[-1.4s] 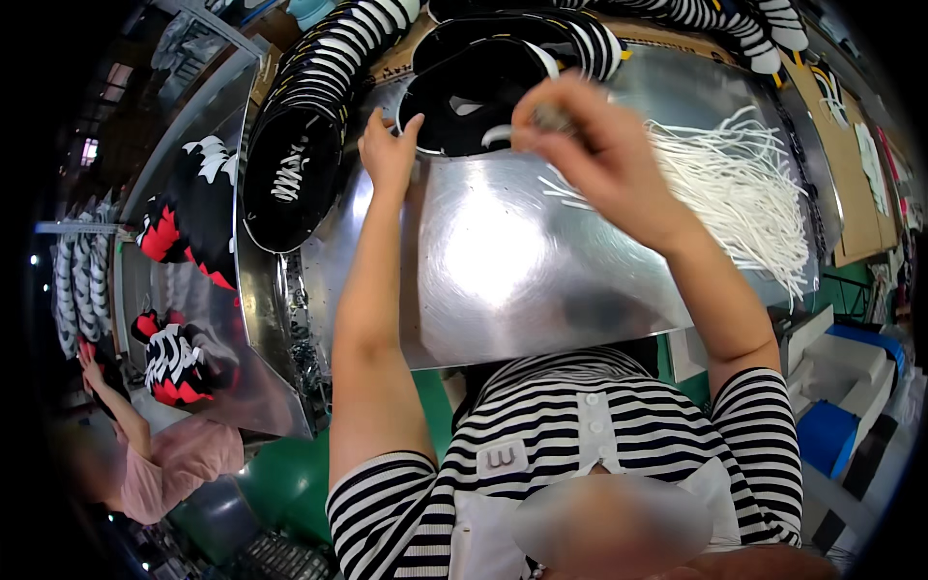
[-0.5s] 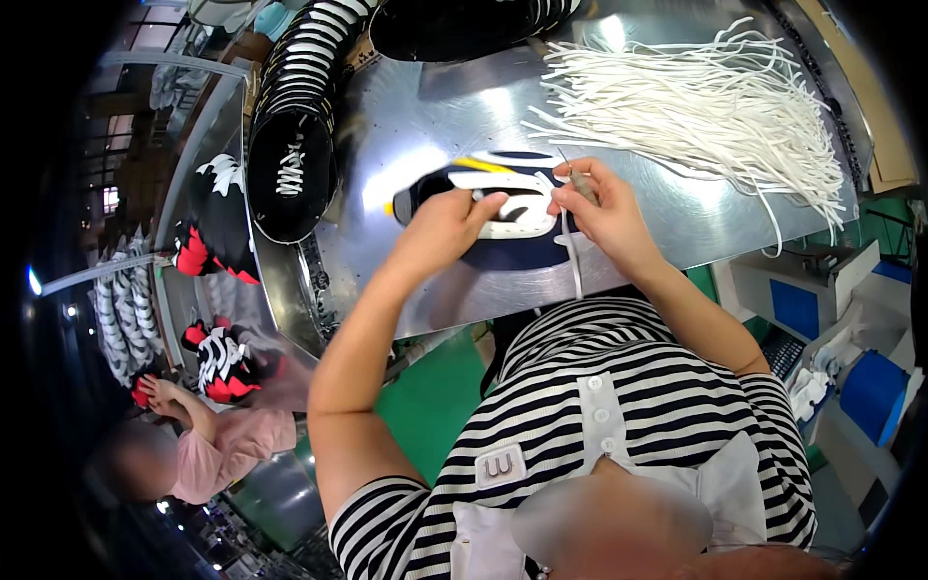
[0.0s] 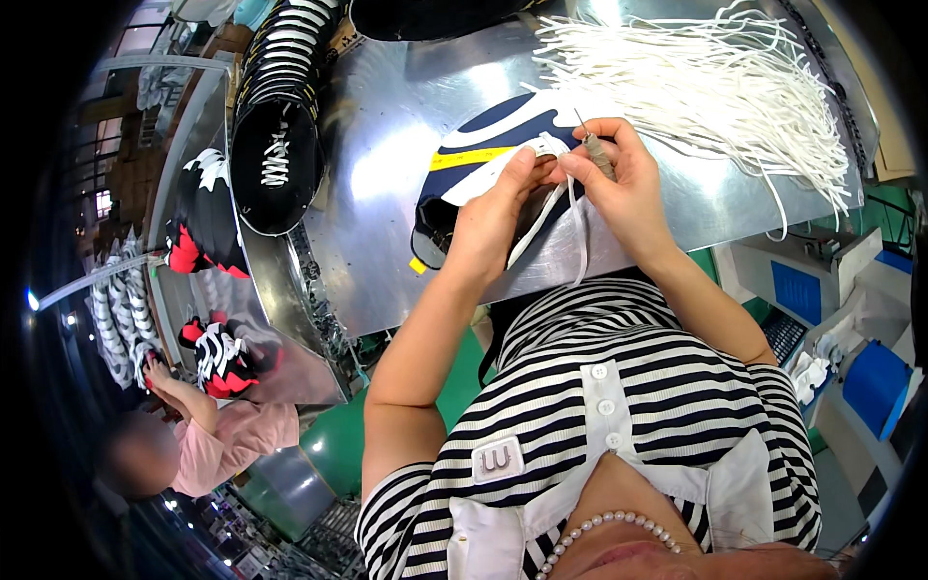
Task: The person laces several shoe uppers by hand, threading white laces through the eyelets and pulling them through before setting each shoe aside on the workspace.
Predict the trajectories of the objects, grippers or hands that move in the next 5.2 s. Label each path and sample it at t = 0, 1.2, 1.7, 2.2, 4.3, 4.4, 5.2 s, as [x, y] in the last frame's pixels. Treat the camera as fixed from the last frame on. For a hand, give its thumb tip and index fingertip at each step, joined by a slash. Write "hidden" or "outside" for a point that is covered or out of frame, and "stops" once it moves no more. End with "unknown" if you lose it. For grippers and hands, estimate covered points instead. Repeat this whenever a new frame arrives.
navy, white and yellow shoe upper: [496, 167] [492, 192] [505, 234] [503, 174] [507, 181] [503, 181] [515, 181]
white shoelace: [576, 217] [576, 222] [576, 260] [569, 235] [603, 215] [586, 202] [551, 131]
lacing awl: [596, 152] [576, 186] [603, 155] [627, 126] [671, 209] [604, 159] [579, 195]
left hand: [520, 147]/[555, 160] [541, 190]/[549, 176] [557, 226]/[552, 189] [507, 181]/[500, 176] [518, 209]/[510, 188] [521, 204]/[515, 184] [542, 173]/[524, 184]
right hand: [564, 158]/[572, 138] [579, 181]/[580, 184] [557, 199]/[564, 192] [582, 146]/[591, 121] [633, 227]/[624, 209] [575, 178]/[564, 161] [582, 199]/[585, 199]

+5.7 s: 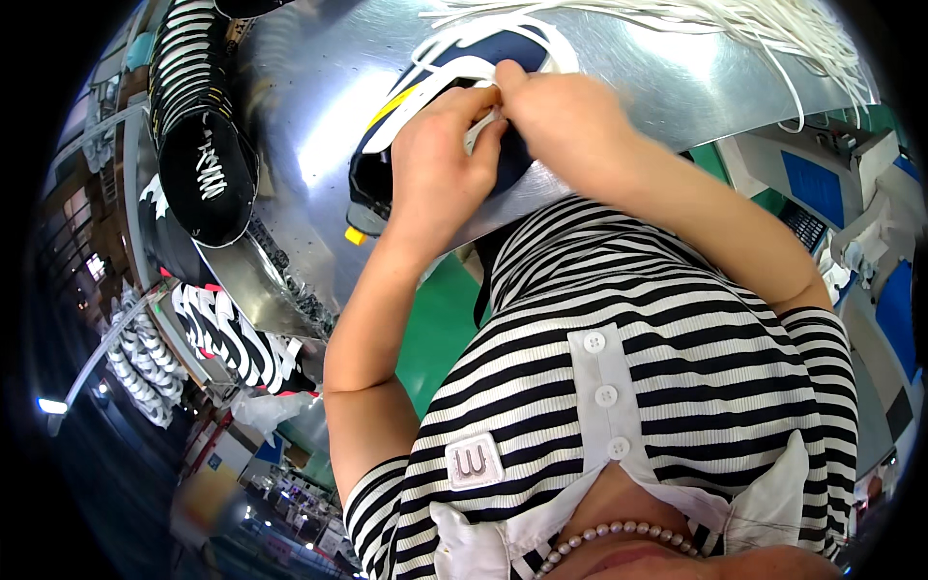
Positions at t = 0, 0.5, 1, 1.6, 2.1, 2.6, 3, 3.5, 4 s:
navy, white and yellow shoe upper: [450, 109] [433, 109] [415, 106] [442, 110] [465, 91] [457, 62] [446, 61] [466, 84] [465, 81]
white shoelace: [478, 36] [524, 165] [509, 170] [510, 179] [381, 78] [506, 99] [541, 91] [542, 90] [534, 92]
lacing awl: [586, 43] outside [573, 20] [578, 56] [612, 12] [599, 14] [553, 12] [546, 31] [537, 58]
left hand: [493, 122]/[491, 99] [479, 164]/[489, 140] [460, 89]/[465, 86] [469, 88]/[472, 82] [259, 191]/[253, 194] [402, 122]/[408, 113] [490, 17]/[485, 11] [472, 33]/[490, 65] [486, 64]/[477, 74]
right hand: [525, 114]/[525, 92] [625, 1]/outside [520, 54]/[532, 15] [525, 80]/[545, 59] [553, 43]/[570, 8] [574, 19]/[594, 4] [525, 25]/[514, 14] [504, 53]/[511, 22] [530, 64]/[537, 52]

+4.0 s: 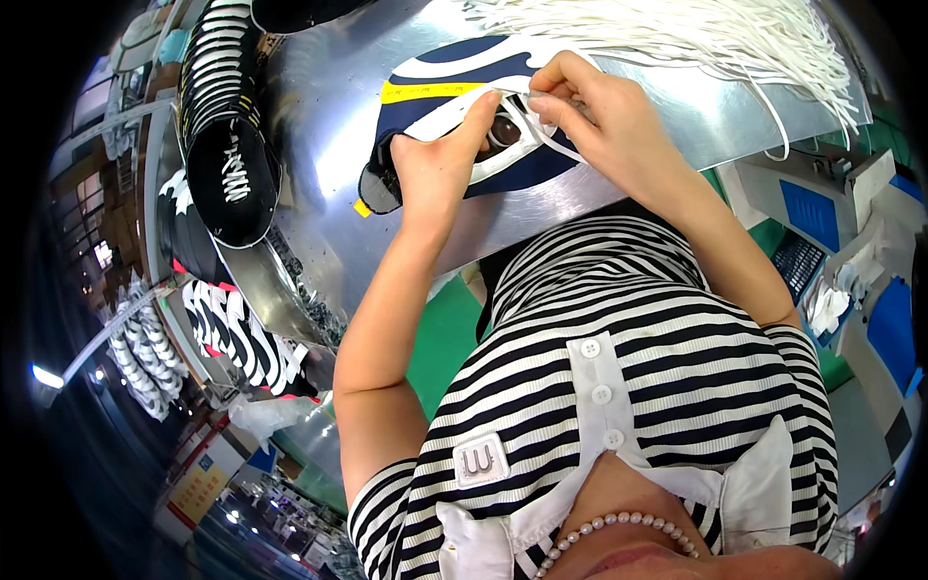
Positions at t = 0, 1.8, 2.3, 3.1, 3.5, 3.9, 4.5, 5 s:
navy, white and yellow shoe upper: [476, 116] [486, 144] [473, 136] [470, 143] [478, 155] [481, 178] [482, 169] [492, 150]
white shoelace: [536, 128] [476, 141] [506, 122] [528, 145] [541, 159] [542, 173] [520, 167] [535, 149]
lacing awl: [539, 97] hidden [538, 162] [506, 150] [519, 119] [512, 115] [529, 140] [593, 126]
left hand: [495, 101]/[487, 109] [383, 218]/[381, 216] [496, 163]/[467, 152] [517, 185]/[508, 180] [525, 194]/[513, 190] [509, 168]/[462, 133] [500, 161]/[468, 124] [491, 147]/[460, 108]
right hand: [532, 103]/[540, 92] [517, 64]/[523, 50] [542, 166]/[544, 157] [508, 158]/[507, 145] [516, 135]/[506, 123] [488, 143]/[490, 137] [528, 151]/[532, 134] [568, 150]/[593, 122]

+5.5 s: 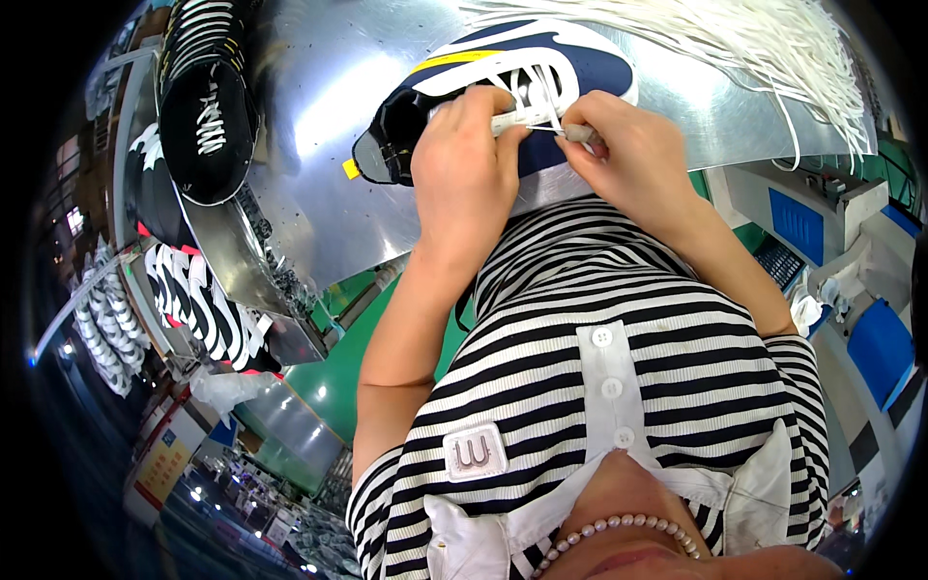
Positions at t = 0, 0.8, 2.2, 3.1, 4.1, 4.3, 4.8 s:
navy, white and yellow shoe upper: [496, 94] [475, 4] [502, 72] [503, 85] [521, 112] [505, 124] [486, 116]
white shoelace: [536, 99] [583, 56] [563, 67] [559, 104] [574, 112] [540, 113] [532, 115]
lacing awl: [579, 133] [662, 107] [601, 78] [642, 132] [614, 78] [606, 65] [560, 60]
left hand: [526, 133]/[504, 105] [519, 92]/[524, 66] [546, 98]/[517, 81] [534, 130]/[524, 122] [544, 160]/[543, 134] [532, 136]/[482, 70] [506, 87]/[468, 66]
right hand: [558, 159]/[577, 147] [654, 97]/[582, 150] [584, 89]/[600, 63] [621, 124]/[629, 104] unknown

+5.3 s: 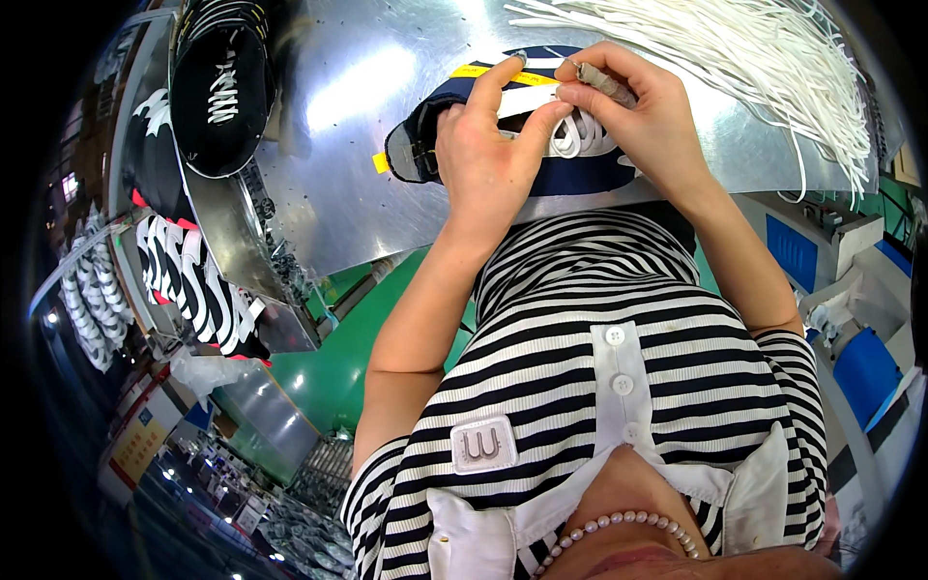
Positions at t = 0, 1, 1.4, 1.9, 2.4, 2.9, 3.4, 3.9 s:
navy, white and yellow shoe upper: [515, 120] [528, 128] [544, 126] [547, 99] [540, 112] [523, 115] [516, 112] [530, 123]
white shoelace: [568, 133] [564, 130] [574, 125] [549, 115] [564, 117] [551, 105] [552, 104] [574, 119]
lacing awl: [603, 84] [642, 81] [657, 86] [588, 228] [598, 154] [594, 111] [583, 149] [645, 76]
left hand: [567, 110]/[520, 71] [530, 115]/[495, 71] [553, 139]/[521, 81] [524, 71]/[505, 53] [536, 164]/[523, 141] [542, 149]/[522, 126] [540, 151]/[525, 126] [559, 170]/[552, 145]
right hand: [565, 90]/[563, 71] [617, 89]/[618, 70] [616, 77]/[621, 50] [561, 214]/[549, 208] [564, 162]/[569, 154] [553, 114]/[553, 105] [580, 155]/[593, 152] [619, 83]/[612, 70]

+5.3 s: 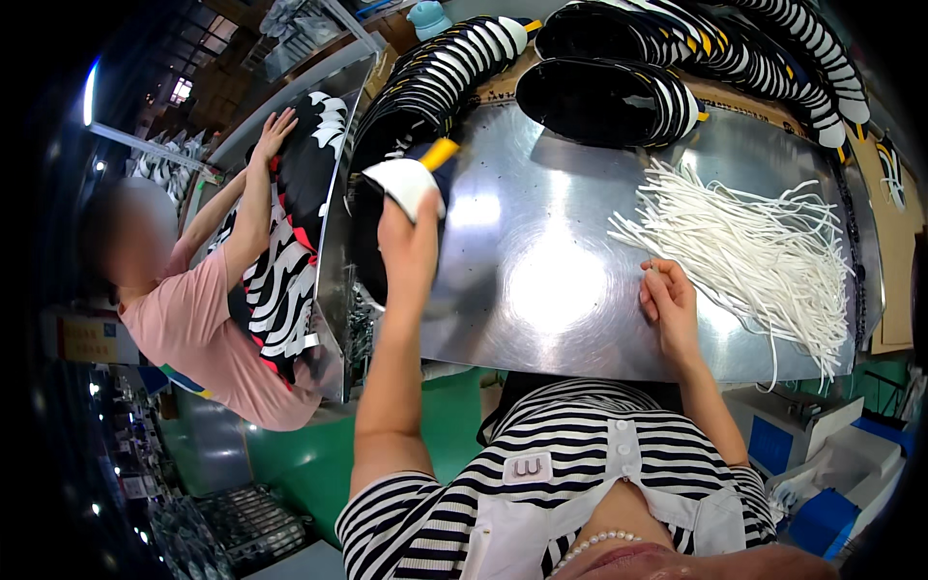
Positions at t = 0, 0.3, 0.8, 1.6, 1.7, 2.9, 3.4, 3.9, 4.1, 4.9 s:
navy, white and yellow shoe upper: [403, 210] [380, 180] stops
lacing awl: [650, 273] [658, 282] [692, 183] [778, 184] [852, 196] [640, 287] [639, 307] [627, 311] [629, 309] [678, 255]
navy, white and yellow shoe upper: [587, 101] [587, 101] [584, 99] [527, 186] [529, 185] [569, 284] [573, 293] [569, 297] [567, 300] [572, 278]
white shoelace: hidden hidden [689, 179] [815, 202] [858, 234] [621, 322] [624, 349] [609, 339] [614, 338] [636, 324]
left hand: [435, 192]/[423, 184] [428, 139]/[403, 132] [624, 89]/[631, 63] [472, 220]/[456, 223] [462, 213]/[448, 216] [593, 254]/[607, 282] [601, 289]/[612, 290] [598, 298]/[600, 288] [604, 307]/[607, 290] [592, 316]/[582, 295]
right hand: [646, 275]/[640, 269] [648, 284]/[651, 273] [687, 186]/[690, 177] [804, 185]/[785, 156] [840, 208]/[821, 174] [618, 280]/[613, 279] [616, 304]/[612, 309] [628, 315]/[627, 309] [628, 311]/[632, 306] [647, 258]/[652, 246]

